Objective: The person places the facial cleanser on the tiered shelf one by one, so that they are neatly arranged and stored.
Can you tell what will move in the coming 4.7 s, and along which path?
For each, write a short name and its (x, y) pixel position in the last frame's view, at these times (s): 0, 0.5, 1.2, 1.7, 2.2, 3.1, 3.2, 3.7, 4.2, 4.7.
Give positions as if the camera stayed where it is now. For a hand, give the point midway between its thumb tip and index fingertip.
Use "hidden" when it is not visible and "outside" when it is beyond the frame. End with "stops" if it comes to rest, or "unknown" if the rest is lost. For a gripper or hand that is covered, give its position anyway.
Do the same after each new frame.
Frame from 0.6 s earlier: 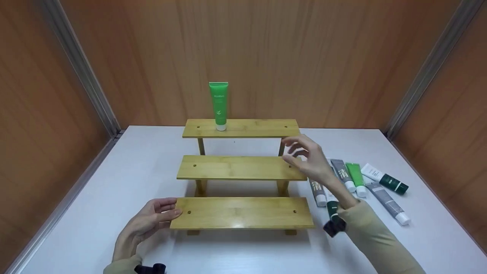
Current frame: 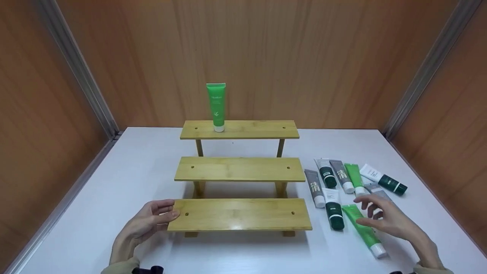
bright green tube with white cap: (364, 230) (364, 230) (365, 220) (365, 220) (363, 213) (346, 185) (343, 179) (325, 158) (307, 139) (290, 126)
right hand: (350, 210) (366, 227) (365, 224) (365, 223) (365, 218) (347, 193) (344, 189) (322, 165) (302, 147) (284, 134)

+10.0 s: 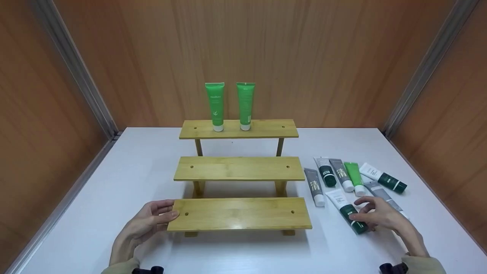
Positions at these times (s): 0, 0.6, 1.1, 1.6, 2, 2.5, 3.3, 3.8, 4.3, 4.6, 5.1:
white and dark green tube: (346, 211) (352, 211) (352, 211) (355, 207) (353, 200) (344, 187) (325, 162) (316, 142) (305, 126) (297, 118) (286, 111)
right hand: (349, 211) (354, 215) (354, 214) (357, 210) (355, 205) (345, 192) (321, 166) (309, 147) (299, 132) (292, 125) (281, 118)

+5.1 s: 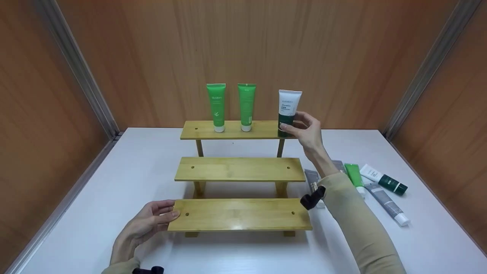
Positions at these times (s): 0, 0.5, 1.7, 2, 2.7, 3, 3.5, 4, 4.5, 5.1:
gray tube with white cap: (314, 184) (314, 184) (314, 184) (314, 184) (314, 184) (314, 184) (315, 189) (307, 192) (307, 192) (313, 189)
right hand: (282, 119) (278, 116) (276, 116) (286, 121) (316, 173) (319, 188) (318, 192) (318, 196) (317, 198) (320, 195)

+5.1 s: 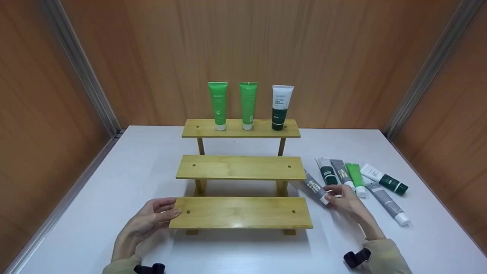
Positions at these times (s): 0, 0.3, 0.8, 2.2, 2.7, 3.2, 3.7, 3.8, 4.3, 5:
gray tube with white cap: (314, 186) (315, 173) (326, 160) (303, 132) (276, 134) (255, 138) (236, 142) (234, 143) (224, 144) (217, 145)
right hand: (321, 194) (322, 187) (324, 175) (291, 148) (266, 147) (247, 149) (229, 153) (226, 154) (216, 156) (211, 156)

